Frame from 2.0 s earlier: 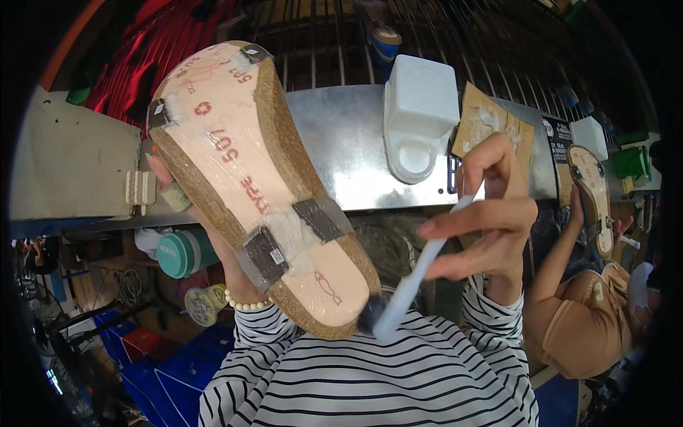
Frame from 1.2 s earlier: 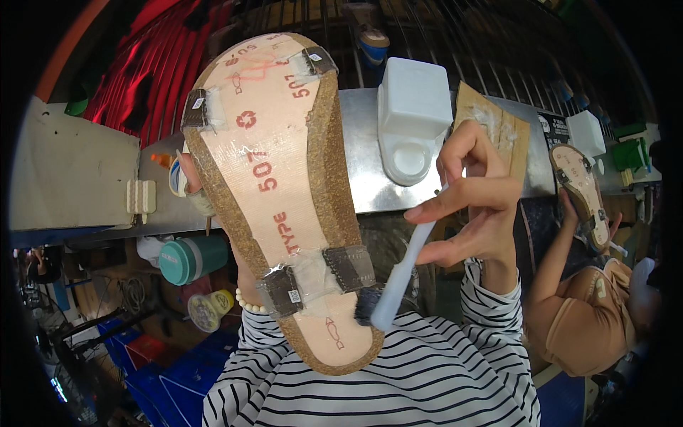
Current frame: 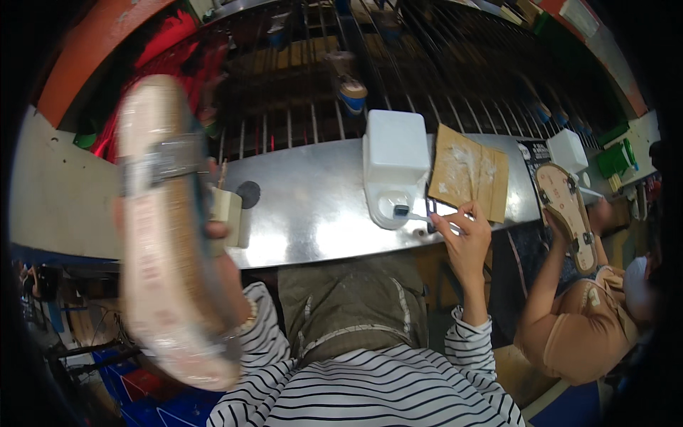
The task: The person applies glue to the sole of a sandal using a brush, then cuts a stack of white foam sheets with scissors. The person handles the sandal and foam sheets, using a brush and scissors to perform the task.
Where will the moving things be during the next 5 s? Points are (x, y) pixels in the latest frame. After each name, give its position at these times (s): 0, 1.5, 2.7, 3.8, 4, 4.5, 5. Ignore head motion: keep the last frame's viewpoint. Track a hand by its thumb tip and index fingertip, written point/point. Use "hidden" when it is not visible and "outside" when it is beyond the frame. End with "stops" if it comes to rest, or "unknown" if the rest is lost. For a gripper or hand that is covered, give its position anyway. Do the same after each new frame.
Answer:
cork sandal on teal last: (176, 235) (359, 248) (307, 222) (301, 217) (303, 218) (267, 220) (265, 221)
white glue brush: (425, 219) (437, 282) (406, 340) (390, 294) (389, 322) (378, 315) (364, 356)
left hand: (171, 239)/(140, 178) (311, 341)/(254, 192) (305, 218)/(187, 200) (292, 205)/(200, 194) (282, 198)/(197, 176) (265, 238)/(195, 181) (239, 240)/(182, 174)
right hand: (438, 214)/(446, 214) (432, 281)/(479, 203) (407, 347)/(435, 284) (387, 313)/(420, 242) (389, 324)/(412, 266) (382, 322)/(405, 270) (363, 335)/(384, 292)

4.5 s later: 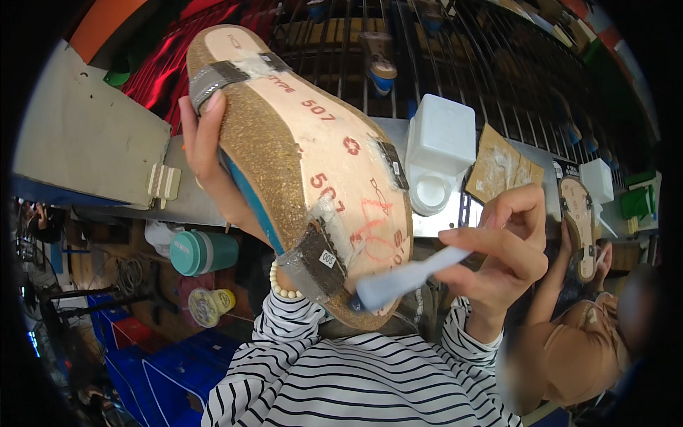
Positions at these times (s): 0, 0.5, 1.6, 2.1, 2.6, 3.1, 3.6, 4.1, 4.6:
cork sandal on teal last: (304, 176) (300, 176) (316, 199) (328, 202) (282, 192) (492, 97) (488, 86) (480, 84) (480, 84)
white glue brush: (418, 272) (399, 313) (419, 265) (409, 243) (532, 180) (517, 214) (512, 86) (568, 126) (548, 102)
cork sandal on blue last: hidden hidden hidden (562, 114) (562, 114) (562, 114) (562, 114) (553, 109) (549, 103)
left hand: (334, 167)/(265, 104) (308, 163)/(252, 95) (275, 120)/(291, 84) (288, 129)/(315, 99) (328, 256)/(277, 101) (419, 186)/(397, 116) (325, 187)/(320, 177) (312, 203)/(311, 196) (319, 201)/(320, 193)
right hand: (419, 282)/(454, 229) (397, 294)/(433, 246) (423, 268)/(448, 223) (432, 221)/(454, 188) (492, 177)/(477, 136) (552, 145)/(528, 136) (495, 99)/(509, 100) (559, 139)/(571, 129) (548, 120)/(556, 108)

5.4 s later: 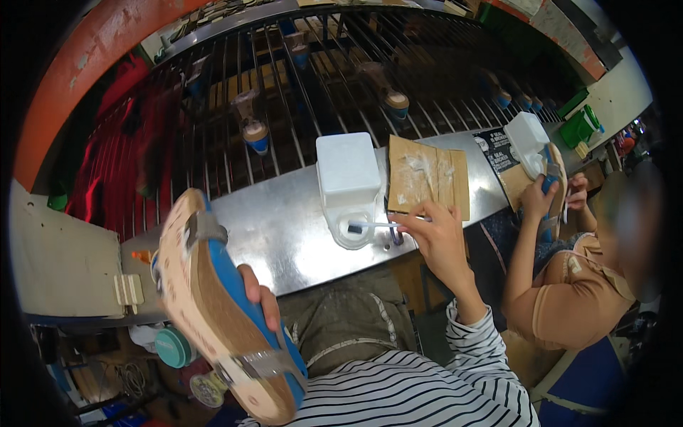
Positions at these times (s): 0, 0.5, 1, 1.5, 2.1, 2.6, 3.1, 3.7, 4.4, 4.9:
white glue brush: (376, 225) (378, 218) (387, 219) (318, 295) (326, 187) (410, 237) (378, 229) (392, 227) (345, 284) (371, 198)
cork sandal on blue last: (226, 310) (200, 312) (227, 299) (258, 290) (270, 297) (241, 302) (208, 313) (201, 296) (260, 306) (303, 302)
left hand: (183, 323)/(248, 279) (157, 313)/(214, 251) (172, 303)/(217, 252) (209, 318)/(250, 259) (226, 321)/(270, 251) (175, 276)/(232, 224) (170, 297)/(252, 263) (173, 306)/(220, 234) (318, 342)/(308, 263) (357, 403)/(318, 265)
right hand: (406, 229)/(404, 221) (391, 229)/(393, 217) (402, 221)/(405, 219) (348, 259)/(334, 227) (366, 221)/(367, 184) (399, 264)/(394, 246) (396, 231)/(400, 218) (407, 228)/(409, 223) (364, 299)/(383, 231) (391, 233)/(424, 181)

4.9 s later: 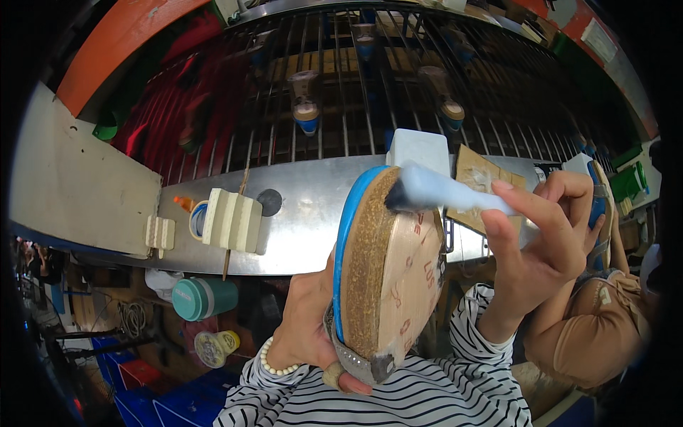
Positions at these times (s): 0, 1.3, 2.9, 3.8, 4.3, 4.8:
white glue brush: (454, 195) (435, 282) (446, 286) (439, 336) (445, 284) (429, 316)
cork sandal on blue last: (386, 272) (374, 271) (370, 275) (364, 274) (354, 270) (265, 236)
left hand: (383, 387)/(384, 246) (378, 413)/(389, 244) (321, 350)/(373, 214) (305, 241)/(328, 188) (241, 224)/(267, 179) (153, 282)/(159, 227)
right hand: (464, 231)/(501, 192) (434, 303)/(462, 244) (449, 281)/(470, 219) (447, 343)/(457, 292) (443, 305)/(466, 254) (436, 329)/(462, 279)

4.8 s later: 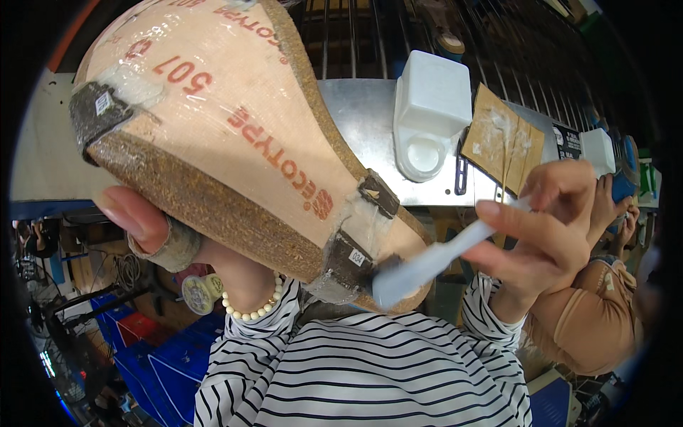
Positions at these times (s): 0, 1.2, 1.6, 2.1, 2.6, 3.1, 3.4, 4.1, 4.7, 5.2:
white glue brush: (440, 256) (435, 268) (448, 302) (438, 270) (416, 262) (443, 164) (450, 181) (426, 167) (514, 198) (489, 258)
cork sandal on blue last: (245, 155) (270, 174) (303, 187) (309, 188) (272, 152) (84, 145) (119, 158) (304, 163) (354, 213) (375, 203)
left hand: (113, 213)/(131, 155) (158, 170)/(201, 107) (189, 139)/(236, 97) (212, 147)/(235, 107) (198, 152)/(200, 116) (61, 285)/(62, 114) (109, 172)/(120, 108) (260, 247)/(195, 82) (356, 313)/(273, 218) (347, 291)/(256, 137)
right hand: (447, 274)/(485, 210) (441, 270)/(465, 223) (442, 302)/(458, 252) (442, 275)/(452, 226) (434, 268)/(455, 224) (454, 175)/(468, 166) (460, 184)/(470, 184) (437, 202)/(502, 115) (517, 209)/(571, 123) (488, 253)/(537, 173)

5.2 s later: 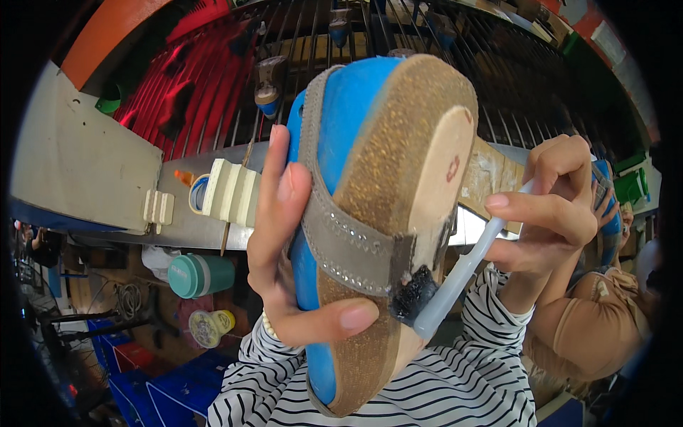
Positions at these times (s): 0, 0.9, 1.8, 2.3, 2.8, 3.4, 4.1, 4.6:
white glue brush: (464, 269) (441, 289) (414, 254) (427, 265) (410, 246) (394, 261) (400, 262) (415, 252)
cork sandal on blue last: (379, 230) (332, 208) (320, 183) (327, 186) (300, 178) (283, 180) (303, 201) (307, 211)
left hand: (360, 294)/(311, 189) (337, 183)/(282, 151) (341, 154)/(259, 125) (347, 152)/(275, 120) (318, 144)/(230, 123) (306, 151)/(218, 126) (323, 159)/(254, 120) (338, 166)/(280, 125)
right hand: (465, 267)/(494, 202) (435, 295)/(462, 235) (419, 260)/(440, 206) (419, 263)/(440, 210) (414, 263)/(441, 214) (389, 277)/(413, 228) (406, 267)/(425, 219) (417, 264)/(432, 219)

